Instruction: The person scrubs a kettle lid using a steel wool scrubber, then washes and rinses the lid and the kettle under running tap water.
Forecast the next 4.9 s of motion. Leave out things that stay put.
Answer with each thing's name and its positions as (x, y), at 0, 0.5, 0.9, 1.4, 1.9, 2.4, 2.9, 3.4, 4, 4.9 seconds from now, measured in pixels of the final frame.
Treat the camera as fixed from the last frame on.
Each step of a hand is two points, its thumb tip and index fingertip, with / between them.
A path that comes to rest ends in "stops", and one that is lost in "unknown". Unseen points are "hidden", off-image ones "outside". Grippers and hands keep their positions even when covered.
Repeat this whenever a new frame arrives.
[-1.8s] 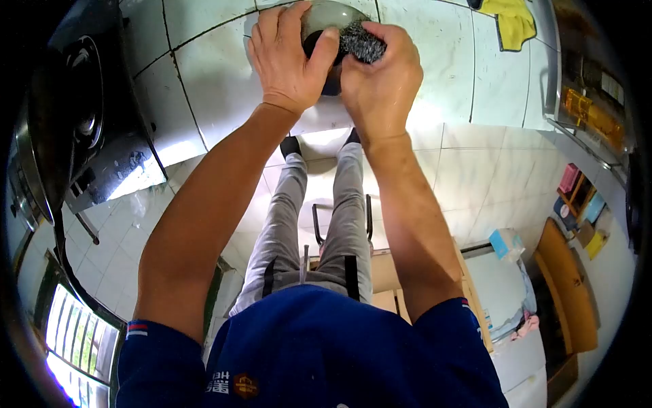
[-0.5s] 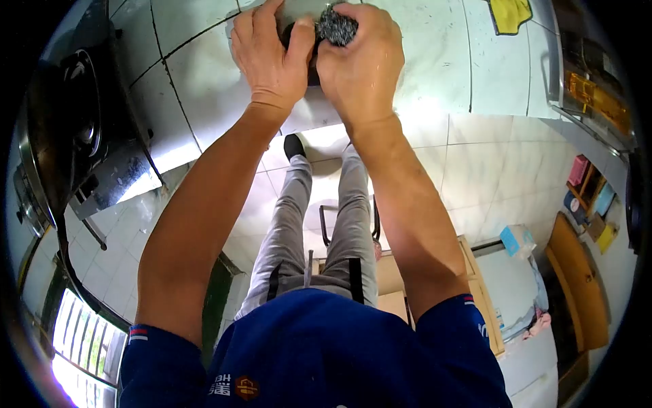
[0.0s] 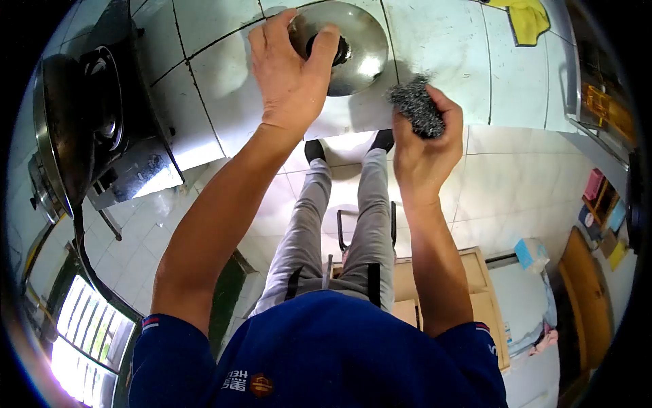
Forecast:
steel kettle lid with black knob: (336, 48) (337, 49) (338, 44) (340, 41) (339, 38) (337, 39) (342, 37) (344, 38) (343, 37) (341, 46)
steel wool scrubber: (418, 107) (361, 66) (370, 42) (369, 42) (367, 40) (368, 53) (364, 70) (364, 73) (365, 72) (437, 38)
left hand: (317, 30)/(293, 12) (331, 32)/(328, 8) (331, 32)/(322, 11) (326, 27)/(317, 7) (326, 26)/(315, 7) (325, 25)/(315, 7) (326, 27)/(316, 7) (326, 27)/(315, 7) (327, 27)/(314, 8) (315, 21)/(304, 5)
right hand: (404, 112)/(426, 91) (357, 75)/(365, 46) (352, 72)/(373, 45) (353, 65)/(373, 40) (352, 62)/(372, 37) (355, 61)/(376, 36) (351, 68)/(370, 46) (350, 76)/(368, 49) (353, 73)/(369, 45) (407, 39)/(434, 28)

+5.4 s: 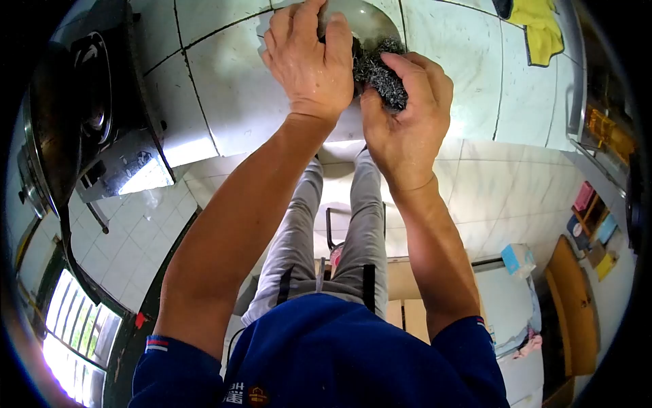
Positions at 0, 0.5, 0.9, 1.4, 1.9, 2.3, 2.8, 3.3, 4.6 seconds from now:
steel wool scrubber: (382, 75) (370, 80) (369, 61) (368, 67) (371, 57) (370, 58) (369, 82) (360, 83) (365, 44)
left hand: (335, 15)/outside (336, 25)/outside (330, 25)/(331, 2) (330, 30)/(335, 7) (328, 27)/(329, 3) (332, 29)/(334, 5) (331, 33)/(332, 7) (327, 31)/(329, 5) (321, 30)/(321, 5)
right hand: (373, 92)/(390, 56) (362, 104)/(372, 65) (364, 75)/(369, 36) (364, 84)/(376, 42) (373, 69)/(376, 33) (363, 75)/(373, 40) (350, 105)/(384, 62) (358, 105)/(369, 62) (373, 63)/(363, 43)

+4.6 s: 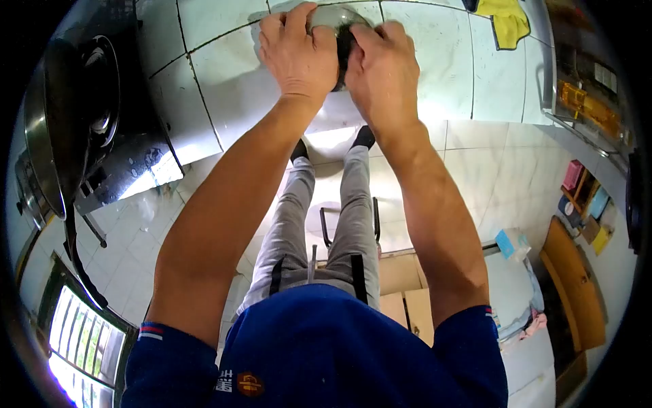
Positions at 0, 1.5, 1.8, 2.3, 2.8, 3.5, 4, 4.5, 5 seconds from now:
steel kettle lid with black knob: (339, 43) (333, 42) (331, 41) (330, 38) (330, 42) (327, 39) (327, 40) (325, 41) (326, 51)
steel wool scrubber: (354, 43) (341, 66) (339, 66) (337, 67) (338, 74) (336, 57) (361, 70) (384, 83) (404, 96)
left hand: (315, 33)/(313, 11) (307, 29)/(304, 9) (307, 30)/(305, 12) (300, 25)/(296, 8) (304, 27)/(302, 9) (302, 25)/(299, 8) (303, 30)/(302, 12) (301, 33)/(298, 14) (316, 30)/(293, 12)
right hand: (360, 59)/(352, 42) (348, 68)/(340, 52) (351, 53)/(343, 39) (343, 67)/(338, 56) (342, 69)/(339, 57) (341, 61)/(339, 52) (346, 56)/(340, 45) (342, 52)/(338, 42) (414, 82)/(411, 77)

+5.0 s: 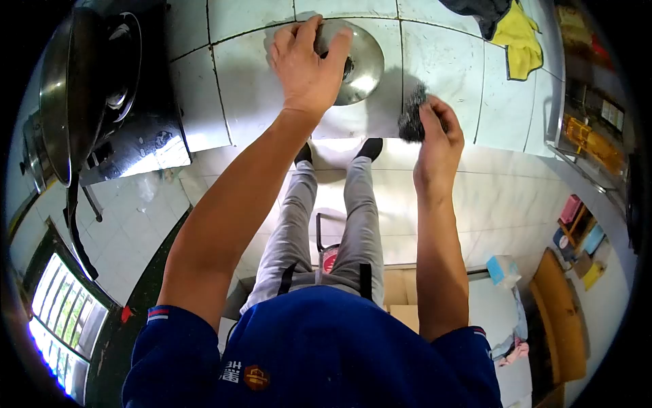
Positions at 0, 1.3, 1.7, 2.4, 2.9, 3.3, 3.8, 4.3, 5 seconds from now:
steel kettle lid with black knob: (344, 63) (265, 375) hidden hidden hidden hidden hidden hidden hidden
steel wool scrubber: (413, 115) (358, 381) outside outside outside hidden hidden hidden hidden
right hand: (423, 103)/(421, 97) (370, 383)/(335, 321) outside unknown

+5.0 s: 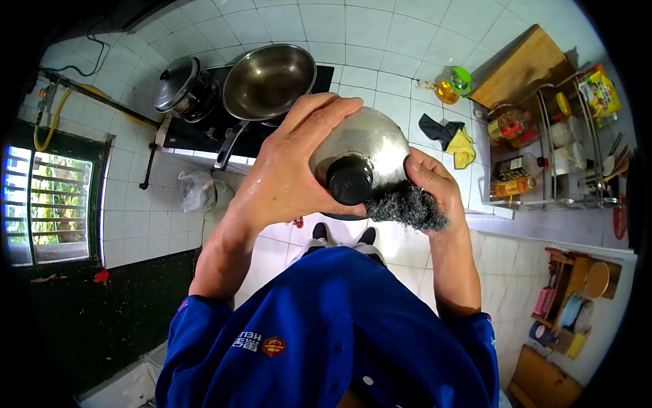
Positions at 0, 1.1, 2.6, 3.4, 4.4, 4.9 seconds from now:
steel kettle lid with black knob: (354, 163) (369, 163) (364, 159) (367, 160) (316, 142) (292, 142)
steel wool scrubber: (407, 207) (420, 203) (423, 196) (430, 188) (362, 145) (336, 110)
left hand: (355, 201)/(358, 106) (362, 206)/(381, 144) (358, 186)/(370, 140) (337, 129)/(345, 96) (302, 149)/(294, 100) (261, 141)/(262, 103)
right hand: (407, 157)/(378, 152) (430, 154)/(401, 152) (426, 147)/(392, 146) (428, 144)/(397, 145) (354, 157)/(363, 123) (333, 111)/(344, 87)

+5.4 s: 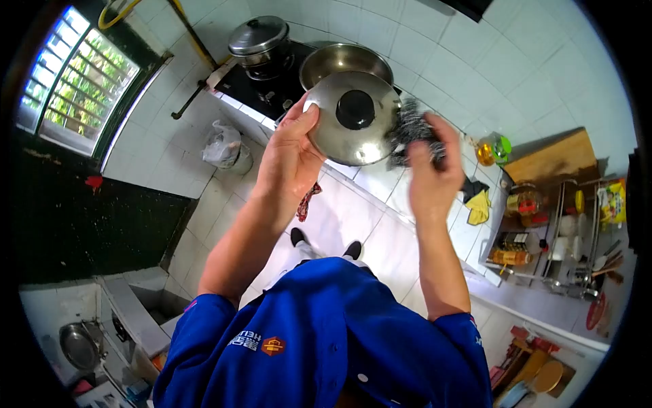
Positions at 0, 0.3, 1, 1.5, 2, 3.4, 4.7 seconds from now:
steel kettle lid with black knob: (352, 117) (232, 120) (83, 240) (95, 312) (117, 344) (120, 350) (113, 353)
steel wool scrubber: (418, 136) (275, 131) (116, 208) (100, 260) (116, 340) (125, 370) (125, 370)
left hand: (312, 105)/(321, 87) (200, 126)/(210, 102) (89, 244)/(79, 239) (96, 319)/(96, 323) (119, 349)/(121, 352) (121, 355)/(125, 358) (114, 358)/(120, 362)
right hand: (402, 147)/(422, 120) (264, 143)/(274, 114) (108, 201)/(109, 205) (91, 258)/(95, 262) (109, 343)/(112, 342) (119, 336)/(119, 331) (111, 332)/(113, 331)

